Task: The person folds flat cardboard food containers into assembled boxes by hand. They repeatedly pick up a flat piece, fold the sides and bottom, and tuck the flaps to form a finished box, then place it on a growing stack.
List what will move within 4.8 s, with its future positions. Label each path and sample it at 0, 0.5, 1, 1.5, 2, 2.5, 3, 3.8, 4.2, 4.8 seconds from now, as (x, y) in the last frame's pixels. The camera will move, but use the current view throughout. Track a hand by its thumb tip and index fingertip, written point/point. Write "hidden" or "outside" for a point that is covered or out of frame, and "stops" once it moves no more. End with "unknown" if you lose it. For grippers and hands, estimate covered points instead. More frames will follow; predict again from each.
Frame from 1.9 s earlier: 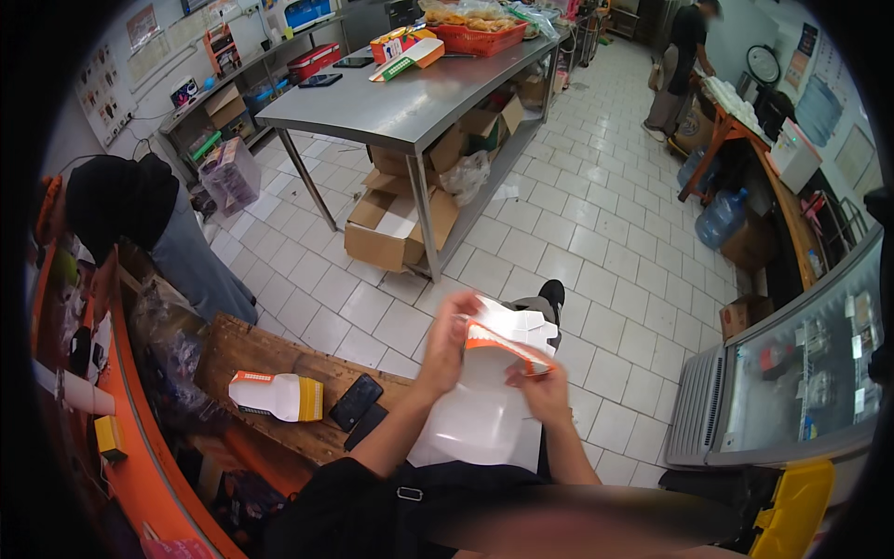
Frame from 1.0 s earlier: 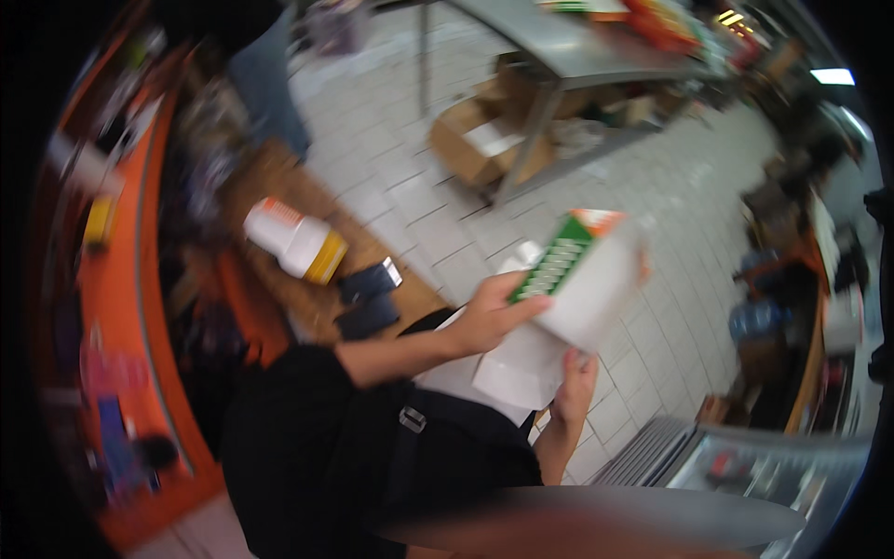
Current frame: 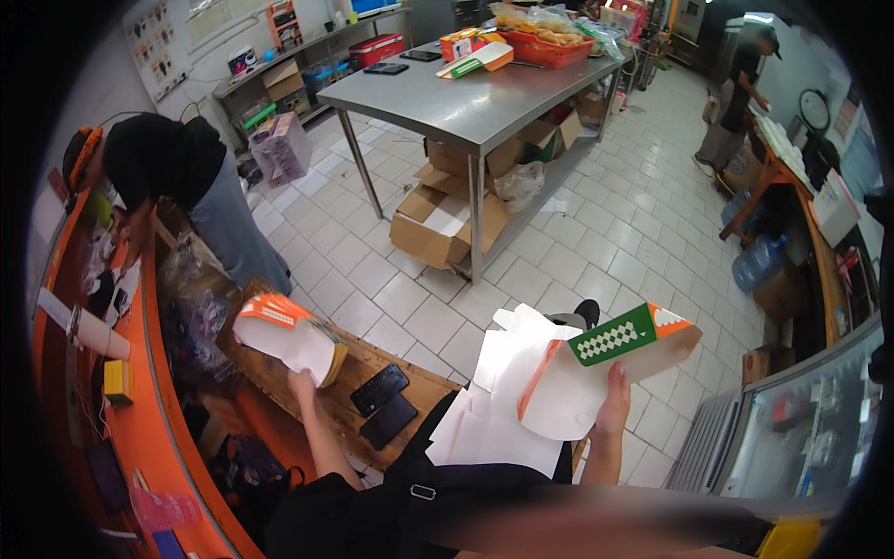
orange, green and white food box: (603, 366) (570, 382) (558, 365) (554, 380) (539, 399) hidden hidden hidden hidden hidden
stack of nested food boxes: (288, 338) (550, 331) (539, 341) (544, 339) (553, 361) (542, 434) (528, 462) (521, 490) (528, 484) (551, 404)
orange, green and white food box: (503, 384) (503, 384) (503, 384) (503, 384) (503, 384) (503, 384) (529, 378) (536, 385) (479, 296) (541, 287)
left hand: (305, 369)/(298, 358) (493, 384)/(496, 357) (505, 397)/(507, 342) (504, 382)/(519, 347) (507, 405)/(504, 382) (478, 430)/(501, 373) (501, 405)/(472, 359) (495, 378)/(485, 376) (413, 299)/(425, 294) (481, 292)/(470, 268)
right hand: (615, 363)/(606, 349) (589, 367)/(585, 353) (572, 368)/(572, 356) (562, 376)/(561, 368) (541, 429)/(605, 368) (559, 450)/(552, 433) (584, 497)/(533, 451) (581, 501)/(521, 442) (583, 429)/(537, 436) (568, 349)/(560, 345)

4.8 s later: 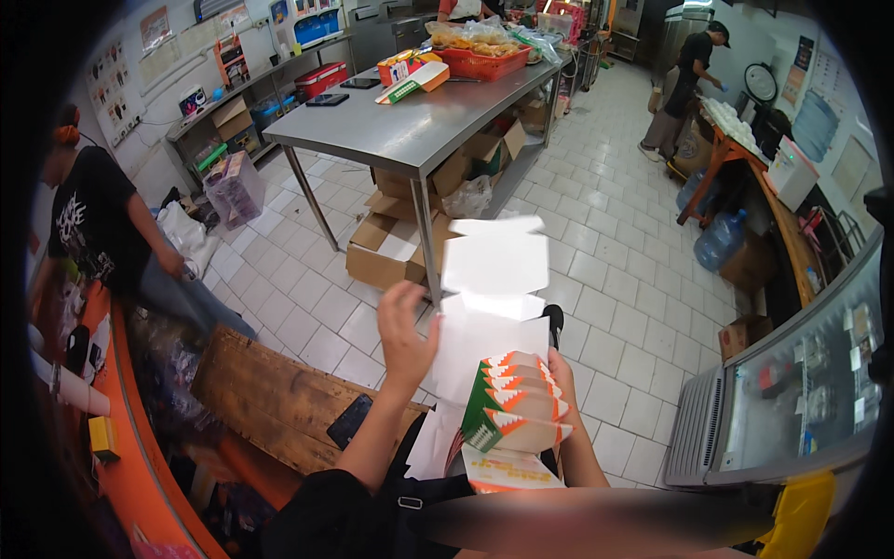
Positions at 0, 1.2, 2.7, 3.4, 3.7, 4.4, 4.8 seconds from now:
orange, green and white food box: (493, 300) (473, 277) (461, 255) (442, 269) (437, 270) (440, 292) (447, 304)
left hand: (432, 313)/(417, 291) (515, 321)/(513, 325) (480, 270)/(478, 253) (488, 268)/(482, 250) (488, 277)/(483, 263) (463, 295)/(458, 278) (462, 278)/(456, 259)
right hand: (531, 357)/(523, 354) (526, 314)/(521, 318) (515, 284)/(498, 266) (520, 245)/(518, 233) (520, 247)/(508, 237) (518, 262)/(509, 248) (498, 287)/(496, 243)

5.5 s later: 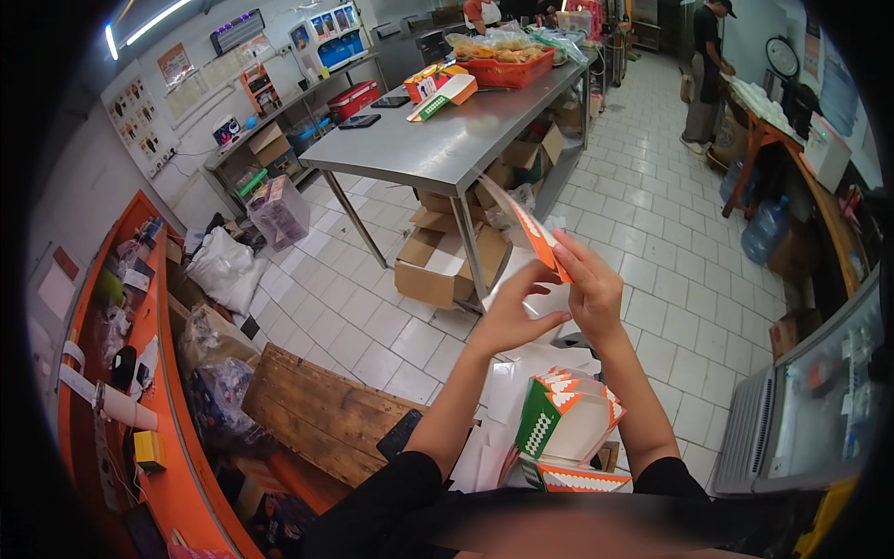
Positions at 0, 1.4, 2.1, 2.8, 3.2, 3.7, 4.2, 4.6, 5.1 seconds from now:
orange, green and white food box: (528, 259) (512, 282) (504, 289) (508, 289) (520, 285) (482, 247) (566, 261) (538, 274) (525, 302)
left hand: (567, 309)/(555, 261) (539, 262)/(533, 252) (527, 264)/(516, 257) (527, 267)/(514, 255) (516, 266)/(517, 243) (537, 267)/(528, 270) (536, 328)/(533, 326) (562, 335)/(556, 333) (558, 371)/(561, 364)
right hand: (564, 269)/(544, 246) (572, 250)/(553, 238) (554, 257)/(536, 246) (550, 261)/(529, 249) (534, 266)/(544, 255) (558, 301)/(568, 232) (594, 295)/(584, 293) (568, 316)/(563, 310) (571, 341)/(571, 329)

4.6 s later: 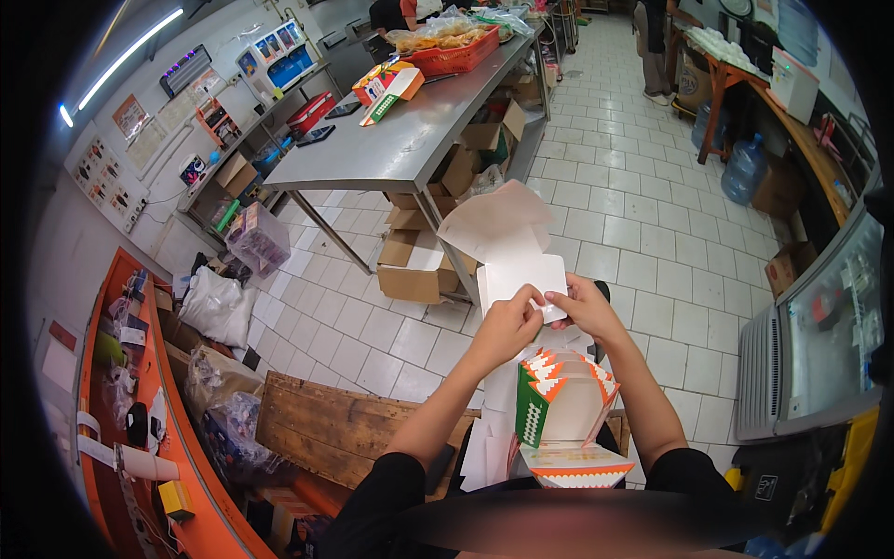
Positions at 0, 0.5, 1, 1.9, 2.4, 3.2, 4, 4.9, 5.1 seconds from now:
orange, green and white food box: (510, 254) (502, 285) (488, 307) (494, 303) (484, 285) (464, 260) (542, 257) (517, 270) (534, 287)
left hand: (544, 313)/(539, 312) (548, 349)/(550, 342) (554, 340)/(549, 340) (558, 346)/(549, 333) (561, 321)/(553, 310) (547, 281)/(541, 269) (545, 318)/(543, 313) (552, 281)/(561, 258) (567, 268)/(568, 239)
right hand: (548, 292)/(543, 286) (557, 316)/(556, 303) (563, 332)/(558, 326) (566, 342)/(566, 340) (574, 315)/(566, 318) (563, 293)/(567, 260) (586, 265)/(595, 235) (601, 250)/(592, 242) (593, 248)/(582, 241)

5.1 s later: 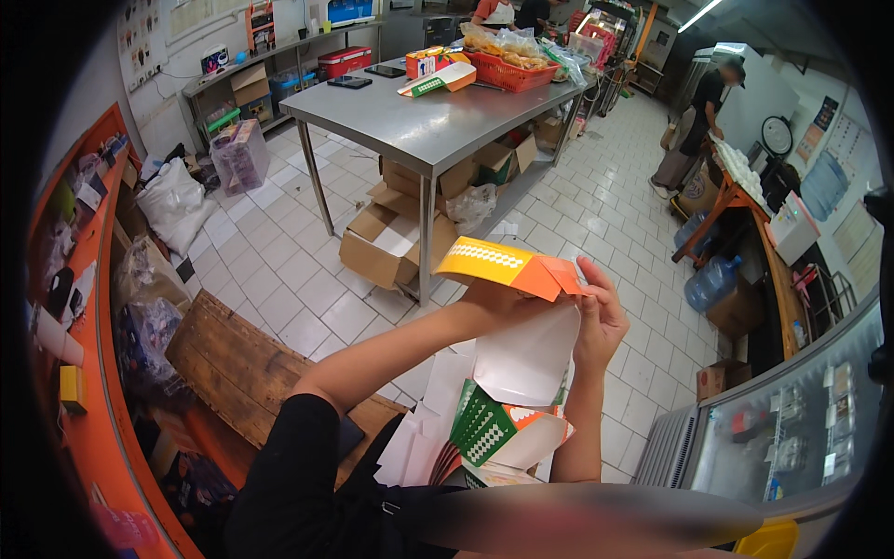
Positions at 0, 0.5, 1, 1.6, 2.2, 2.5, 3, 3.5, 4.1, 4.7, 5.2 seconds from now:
orange, green and white food box: (520, 307) (521, 310) (530, 300) (580, 245) (532, 274) (548, 232) (584, 252) (581, 357) (578, 292) (535, 299) (472, 317)
left hand: (555, 302)/(564, 278) (547, 306)/(563, 270) (571, 311)/(585, 286) (547, 270)/(547, 225) (584, 307)/(574, 246) (588, 305)/(587, 257) (561, 285)/(566, 258) (570, 410)/(583, 386) (573, 207)/(574, 203) (561, 267)/(550, 251) (486, 270)/(469, 257)
right hand: (585, 294)/(577, 284) (588, 292)/(575, 285) (567, 336)/(597, 285) (591, 278)/(589, 264) (595, 289)/(588, 273) (577, 293)/(584, 286) (603, 313)/(625, 270) (620, 334)/(599, 314) (618, 270)/(608, 258) (586, 279)/(575, 267) (500, 296)/(489, 287)

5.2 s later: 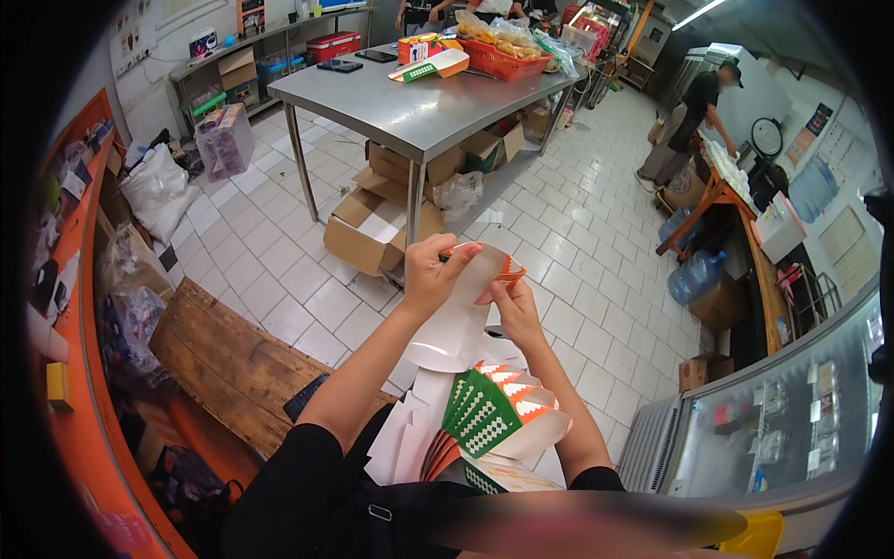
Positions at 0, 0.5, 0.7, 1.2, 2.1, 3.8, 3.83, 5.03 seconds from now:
stack of nested food boxes: (500, 423) (500, 423) (500, 423) (500, 423) (490, 431) (496, 475) (496, 478) (487, 499)
orange, green and white food box: (464, 305) (520, 273) (554, 256) (663, 384) (618, 409) (473, 503) (474, 507) hidden
left hand: (480, 257)/(462, 244) (517, 258)/(503, 264) (553, 233)/(544, 248) (443, 466)/(442, 381) (449, 446)/(438, 409) (423, 501)/(444, 477) (417, 503)/(442, 474) (424, 492)/(455, 476)
right hand: (491, 283)/(481, 275) (551, 264)/(540, 246) (569, 280)/(552, 265) (657, 373)/(642, 352) (606, 401)/(599, 380) (482, 499)/(514, 438) (482, 500)/(504, 446) (440, 403)/(437, 399)

